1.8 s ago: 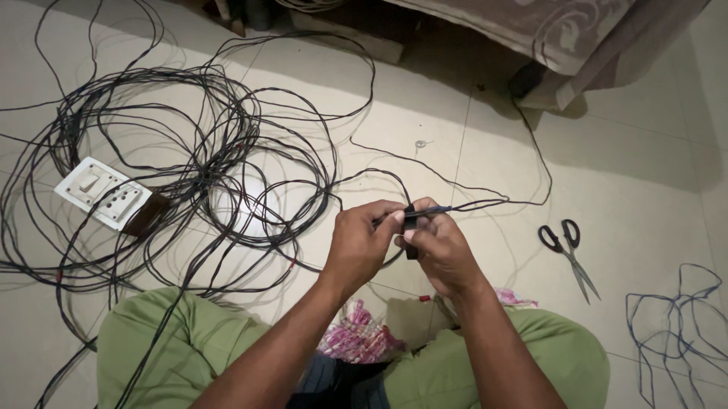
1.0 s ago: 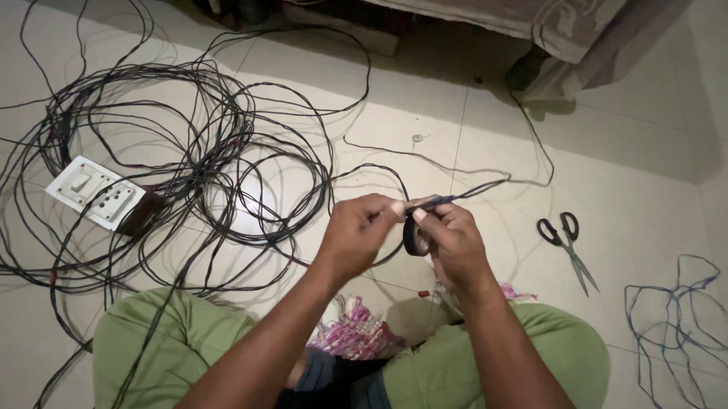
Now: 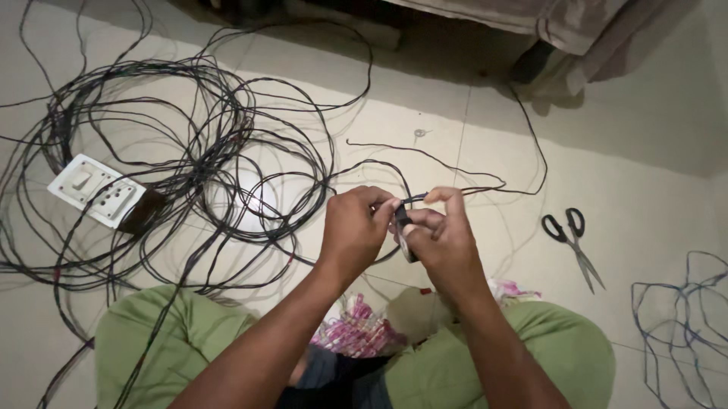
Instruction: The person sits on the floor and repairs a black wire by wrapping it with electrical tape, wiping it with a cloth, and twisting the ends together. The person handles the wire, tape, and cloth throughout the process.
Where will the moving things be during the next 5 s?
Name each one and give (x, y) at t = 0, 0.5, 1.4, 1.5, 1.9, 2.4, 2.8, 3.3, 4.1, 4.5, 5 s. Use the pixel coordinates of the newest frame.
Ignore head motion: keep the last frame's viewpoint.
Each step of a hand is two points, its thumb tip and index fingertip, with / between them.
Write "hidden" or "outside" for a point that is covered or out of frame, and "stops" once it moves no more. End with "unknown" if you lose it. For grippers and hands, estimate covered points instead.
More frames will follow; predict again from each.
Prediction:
black electrical tape roll: (406, 236) (404, 235) (423, 188) (422, 188) (430, 252) (414, 252) (408, 252) (417, 239) (410, 256) (423, 260) (402, 238)
long black twisted wire: (414, 199) (420, 201) (431, 215) (432, 214) (423, 225) (419, 223) (407, 224) (410, 220) (423, 221) (415, 228) (411, 209)
left hand: (396, 199)/(394, 201) (401, 203)/(400, 204) (418, 232)/(415, 227) (412, 231)/(418, 222) (416, 231)/(416, 226) (409, 223)/(409, 241) (397, 217)/(390, 230) (401, 219)/(401, 233) (394, 244)/(414, 219) (405, 235)/(411, 228) (391, 211)/(387, 214)
right hand: (411, 229)/(416, 203) (413, 225)/(408, 201) (430, 213)/(423, 215) (429, 215)/(423, 219) (431, 210)/(441, 210) (437, 225)/(426, 219) (409, 227)/(409, 216) (420, 223)/(418, 217) (422, 217)/(440, 224) (419, 216)/(428, 216) (431, 218)/(426, 233)

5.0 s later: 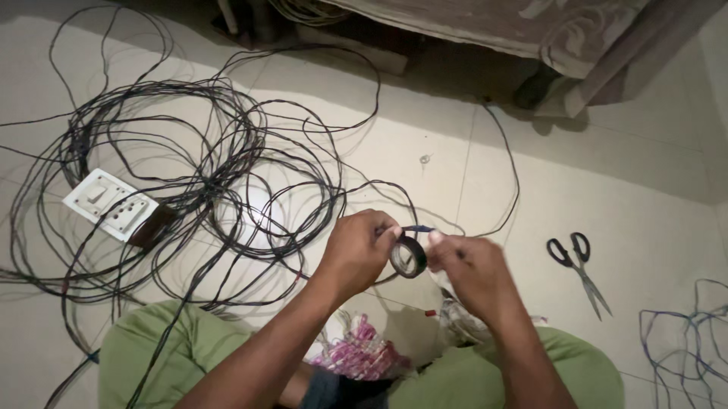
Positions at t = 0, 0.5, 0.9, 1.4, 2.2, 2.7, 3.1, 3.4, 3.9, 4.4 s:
black electrical tape roll: (407, 257) (408, 266) (408, 263) hidden hidden hidden hidden hidden (454, 245) (502, 232)
long black twisted wire: (416, 228) (417, 230) (418, 231) (428, 226) (421, 221) (422, 226) (425, 226) (421, 228) (408, 230) (477, 224)
left hand: (397, 231)/(393, 233) (399, 233)/(398, 233) (399, 233)/(402, 239) (419, 230)/(416, 233) (404, 221)/(410, 217) (411, 233)/(410, 223) (409, 229)/(409, 214) (401, 219)/(408, 220) (391, 235)/(393, 235) (358, 255)/(368, 252)
right hand: (436, 238)/(431, 253) (413, 242)/(400, 244) (408, 238)/(397, 251) (424, 241)/(426, 243) (436, 219)/(428, 225) (441, 223)/(428, 230) (438, 227)/(432, 231) (438, 228)/(431, 232) (468, 215)/(452, 216) (521, 202)/(508, 199)

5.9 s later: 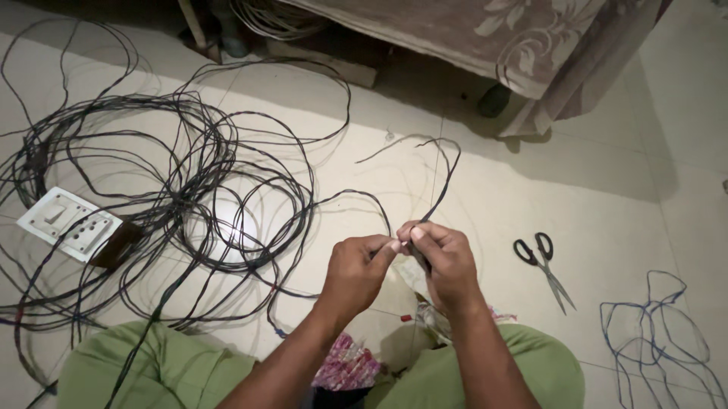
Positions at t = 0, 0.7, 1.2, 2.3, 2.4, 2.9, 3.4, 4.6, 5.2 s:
black electrical tape roll: (419, 257) (411, 254) (417, 255) (408, 255) (408, 259) (411, 260) (411, 264) (418, 264) (389, 210)
long black twisted wire: (404, 242) (395, 228) (407, 229) (400, 230) (399, 231) (403, 233) (402, 236) (402, 233) (405, 246)
left hand: (396, 244)/(401, 247) (387, 228)/(386, 224) (399, 232)/(402, 239) (396, 234)/(404, 234) (391, 234)/(396, 233) (395, 235)/(400, 229) (397, 240)/(398, 243) (392, 234)/(396, 229) (394, 245)/(393, 241)
right hand: (415, 231)/(404, 239) (407, 232)/(400, 225) (420, 230)/(406, 234) (403, 256)/(405, 230) (403, 245)/(397, 236) (413, 227)/(402, 237) (411, 232)/(401, 244) (418, 238)/(402, 245) (453, 217)/(404, 229)

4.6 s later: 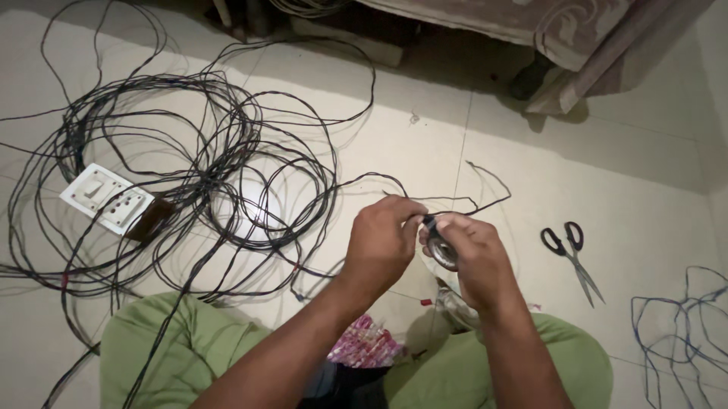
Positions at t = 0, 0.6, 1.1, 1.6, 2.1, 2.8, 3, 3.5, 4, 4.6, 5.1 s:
black electrical tape roll: (442, 250) (414, 194) (407, 214) (450, 233) (431, 270) (419, 248) (431, 233) (417, 202) (421, 262) (408, 246) (425, 252)
long black twisted wire: (427, 218) (430, 231) (419, 228) (427, 229) (424, 235) (410, 226) (415, 229) (422, 230) (428, 238) (409, 218) (420, 221)
left hand: (417, 219)/(421, 213) (419, 230)/(417, 226) (413, 224)/(406, 232) (420, 223)/(425, 220) (417, 236)/(416, 241) (405, 224)/(407, 233) (405, 232)/(403, 241) (410, 245)/(417, 235) (416, 239)/(417, 240) (400, 220)/(397, 222) (416, 223)/(418, 229)
right hand: (443, 223)/(426, 230) (482, 203)/(430, 214) (425, 231)/(427, 228) (431, 226)/(437, 223) (431, 235)/(432, 229) (424, 236)/(425, 227) (433, 234)/(424, 224) (428, 225)/(429, 234) (435, 228)/(442, 228) (420, 227)/(405, 228) (423, 226)/(415, 235)

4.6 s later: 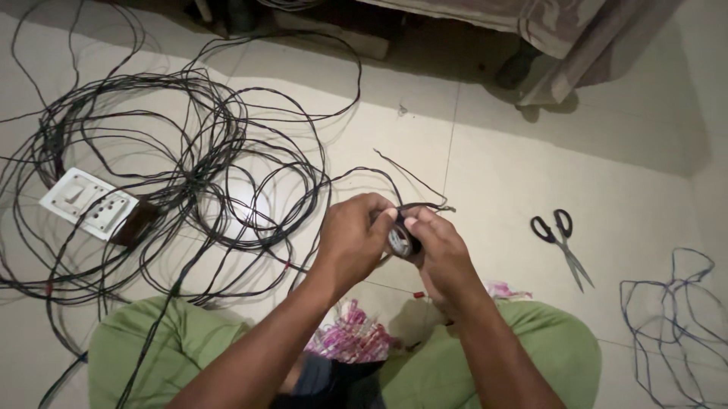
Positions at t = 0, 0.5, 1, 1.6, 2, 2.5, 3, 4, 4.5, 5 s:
black electrical tape roll: (402, 239) (442, 250) (429, 242) hidden hidden hidden hidden (564, 231) (564, 270) (564, 288)
long black twisted wire: (402, 210) (412, 213) (408, 216) (396, 198) (407, 226) (414, 225) (413, 229) (430, 233) (443, 242) (450, 248)
left hand: (392, 212)/(390, 215) (408, 215)/(410, 221) (406, 215)/(405, 222) (386, 199)/(384, 208) (403, 220)/(411, 238) (417, 229)/(412, 230) (399, 210)/(413, 245) (426, 235)/(437, 250) (437, 246)/(446, 260) (446, 252)/(452, 258)
right hand: (412, 220)/(397, 220) (415, 218)/(408, 227) (412, 222)/(411, 237) (405, 226)/(401, 234) (425, 213)/(414, 220) (431, 211)/(423, 224) (429, 215)/(423, 224) (615, 204)/(562, 205) (587, 262)/(585, 261) (548, 293)/(562, 285)

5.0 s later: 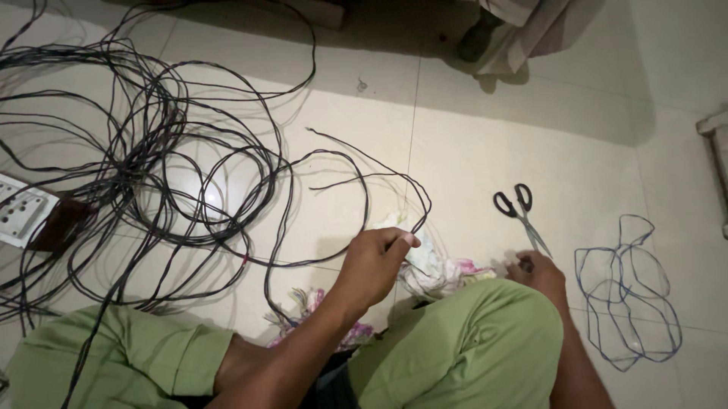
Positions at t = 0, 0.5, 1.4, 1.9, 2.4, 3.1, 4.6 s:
black electrical tape roll: (526, 265) (451, 165) (515, 179) (515, 179) (515, 179) (515, 179) hidden
long black twisted wire: (414, 232) (439, 204) (481, 227) (497, 236) (485, 158) (479, 161) (412, 184)
left hand: (410, 237)/(416, 242) (438, 214)/(445, 205) (456, 245)/(465, 237) (439, 268)/(450, 258) (419, 280)/(422, 269) (365, 106)/(369, 113) (365, 193)/(355, 200)
right hand: (508, 266)/(520, 257) (439, 188)/(451, 168) (515, 176)/(506, 172) (548, 123)/(533, 131) (482, 159)/(477, 158) (476, 175)/(470, 187) (453, 164)/(434, 156)

